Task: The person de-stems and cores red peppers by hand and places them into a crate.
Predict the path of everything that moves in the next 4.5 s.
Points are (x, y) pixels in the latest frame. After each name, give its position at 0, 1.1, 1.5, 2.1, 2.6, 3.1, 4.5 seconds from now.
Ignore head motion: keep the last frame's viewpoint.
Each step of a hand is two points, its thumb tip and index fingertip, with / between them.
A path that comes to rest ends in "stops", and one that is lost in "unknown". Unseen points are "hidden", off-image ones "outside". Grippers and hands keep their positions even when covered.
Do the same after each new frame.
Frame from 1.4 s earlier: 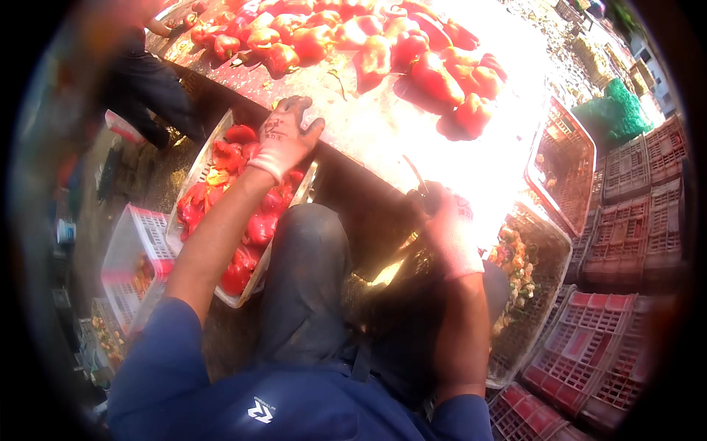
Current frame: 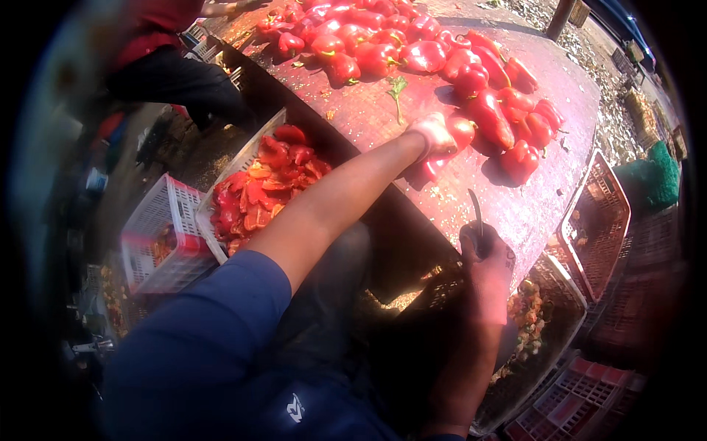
small curved knife: (477, 214) (496, 203) (503, 209) (485, 219) (483, 220) (468, 220) (504, 233)
long red pepper with stem: (453, 137) (458, 181) (469, 184) (467, 189) (465, 190) (456, 182) (461, 215)
left hand: (449, 149)/(438, 136) (460, 206)/(449, 178) (471, 211)/(460, 179) (472, 209)/(458, 187) (470, 211)/(457, 187) (466, 200)/(453, 182) (464, 210)/(473, 195)
right hand: (464, 235)/(474, 226) (485, 226)/(478, 223) (487, 225)/(480, 224) (473, 231)/(469, 232) (469, 234)/(466, 237) (456, 235)/(454, 241) (473, 224)/(477, 213)

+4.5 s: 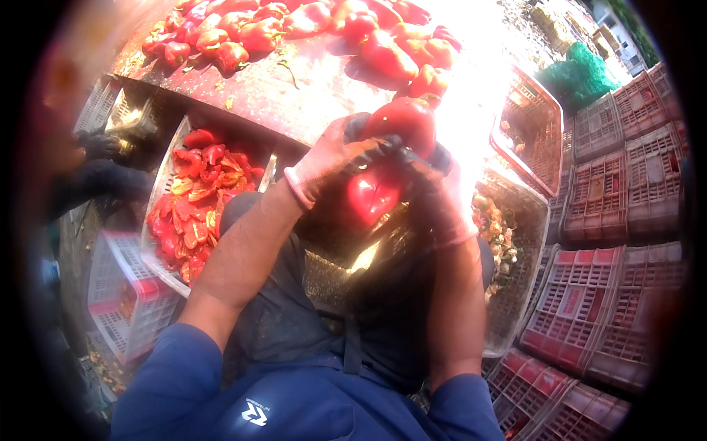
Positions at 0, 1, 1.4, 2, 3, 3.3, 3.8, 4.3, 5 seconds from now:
small curved knife: (437, 152) hidden hidden hidden hidden (399, 172) hidden hidden hidden
long red pepper with stem: (389, 152) (371, 172) (369, 182) (371, 185) (362, 205) (371, 172) (392, 160) (397, 156) (382, 152)
left hand: (387, 142)/(392, 126) (386, 171)/(381, 137) (376, 188)/(389, 143) (382, 189)/(396, 141) (371, 189)/(395, 162) (370, 157)/(366, 128) (384, 171)/(391, 132) (392, 174)/(398, 139) (390, 161)/(382, 137)
right hand: (402, 153)/(403, 143) (375, 185)/(387, 154) (381, 192)/(381, 159) (388, 193)/(389, 164) (375, 209)/(377, 185) (378, 172)/(396, 155) (417, 133)/(406, 145) (418, 136)/(407, 146) (413, 142)/(409, 137)

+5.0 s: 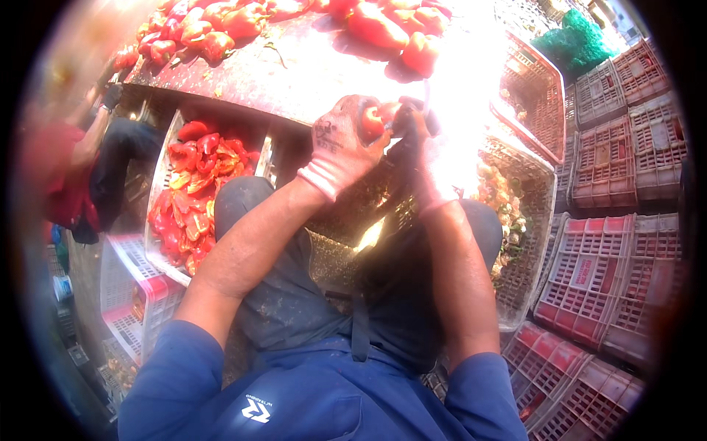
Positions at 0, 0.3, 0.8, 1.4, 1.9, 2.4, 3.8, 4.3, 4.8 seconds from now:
small curved knife: hidden hidden (420, 96) (495, 106) (499, 129) (469, 128) hidden (447, 114) (478, 96)
long red pepper with stem: (377, 121) (372, 122) (369, 135) (359, 120) (298, 82) (160, 140) hidden hidden hidden
short red bell pepper: (420, 54) (420, 54) (420, 54) (420, 54) (420, 54) (420, 54) (420, 54) (428, 53) (433, 62)
left hand: (386, 131)/(375, 106) (384, 124)/(369, 105) (379, 114)/(365, 106) (349, 83)/(343, 81) (274, 50)/(261, 51) (162, 135)/(144, 137) (353, 65)/(353, 30) (435, 69)/(422, 38) (427, 84)/(412, 38)
right hand: (408, 109)/(404, 104) (407, 108)/(401, 100) (402, 111)/(398, 102) (474, 108)/(468, 99) (483, 134)/(481, 132) (453, 130)/(453, 129) (414, 150)/(425, 147) (441, 136)/(453, 137) (470, 99)/(451, 106)

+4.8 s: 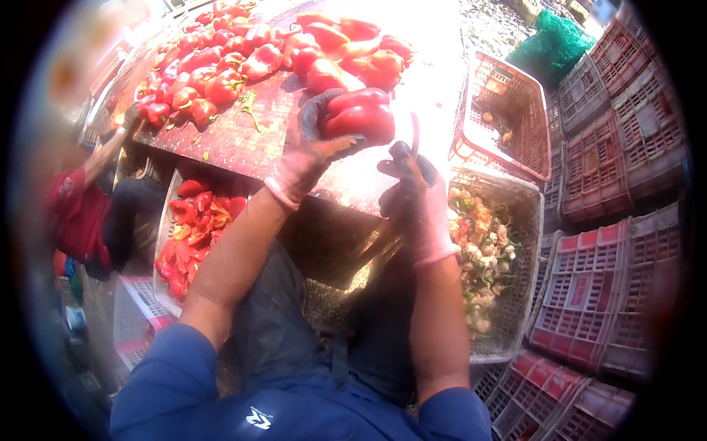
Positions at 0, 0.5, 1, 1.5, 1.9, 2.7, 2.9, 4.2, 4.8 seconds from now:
small curved knife: (415, 139) (369, 142) (347, 159) (332, 183) (337, 171) (334, 165) (339, 169) (322, 161) (205, 211)
short red bell pepper: (359, 118) (324, 169) (300, 144) (285, 142) (254, 134) (300, 195) (306, 200) (287, 196) (200, 255)
left hand: (361, 139)/(346, 94) (329, 172)/(339, 136) (321, 167)/(301, 111) (281, 128)/(299, 113) (231, 124)/(262, 103) (309, 226)/(311, 160) (314, 229)/(320, 170) (294, 203)/(278, 169) (163, 246)/(167, 231)
right hand: (402, 145)/(394, 153) (344, 182)/(361, 155) (337, 194)/(333, 191) (320, 208)/(327, 204) (326, 208)/(331, 202) (311, 227)/(326, 179) (319, 232)/(328, 185) (295, 213)/(309, 170) (205, 258)/(211, 235)

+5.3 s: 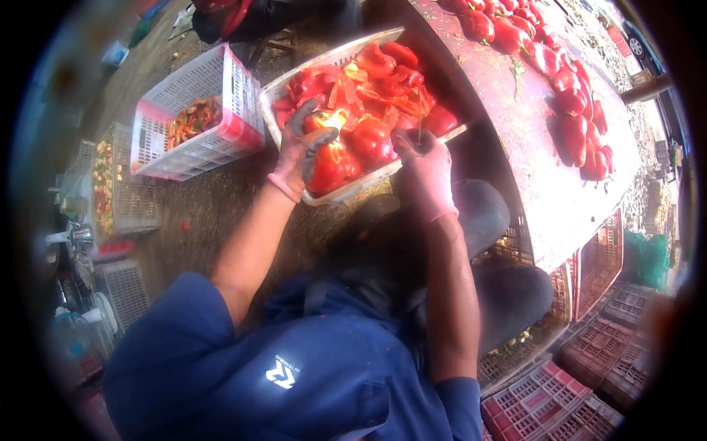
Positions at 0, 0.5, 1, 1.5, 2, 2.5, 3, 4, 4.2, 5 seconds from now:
small curved knife: (420, 123) (407, 138) (413, 139) (424, 133) (417, 134) (412, 138) (401, 145) (384, 155) (386, 155) (588, 253)
short red bell pepper: (407, 143) (384, 157) (388, 159) (391, 161) (379, 157) (338, 154) (328, 165) hidden hidden hidden
left hand: (331, 131)/(319, 102) (389, 172)/(375, 114) (388, 177)/(379, 119) (385, 181)/(398, 125) (374, 173)/(395, 129) (323, 140)/(324, 129) (304, 121)/(296, 109) (371, 158)/(379, 139) (373, 157)/(380, 141) (366, 153)/(369, 146)
right hand: (393, 131)/(401, 142) (382, 145)/(384, 163) (381, 150)/(386, 160) (387, 151)/(391, 155) (380, 159)/(387, 158) (375, 167)/(388, 163) (366, 169)/(388, 154) (359, 182)/(373, 164) (361, 177)/(378, 164) (588, 240)/(589, 231)

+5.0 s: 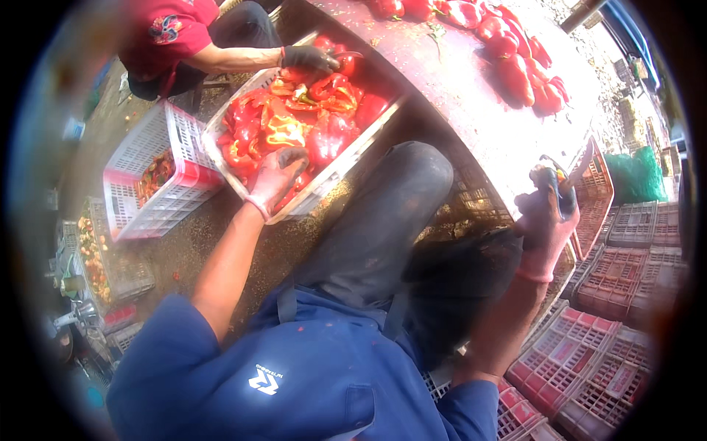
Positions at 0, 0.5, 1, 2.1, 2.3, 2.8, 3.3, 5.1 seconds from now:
small curved knife: (556, 187) (573, 272) (560, 132) (547, 133) (548, 133) (564, 146) (557, 138) (543, 136)
large red pepper: (515, 79) (515, 79) (515, 79) (546, 106) (558, 109) (560, 127) (542, 116) (514, 130)
left hand: (304, 162)/(307, 154) (383, 135)/(386, 124) (492, 81)/(478, 69) (545, 112)/(547, 85) (547, 120)/(554, 95) (556, 140)/(556, 121) (525, 129)/(530, 93) (501, 123)/(503, 121)
right hand: (549, 173)/(549, 164) (557, 272)/(564, 272) (542, 143)/(539, 139) (534, 146)/(540, 147) (534, 145)/(540, 148) (552, 155)/(552, 154) (545, 152)/(536, 149) (514, 142)/(516, 136)

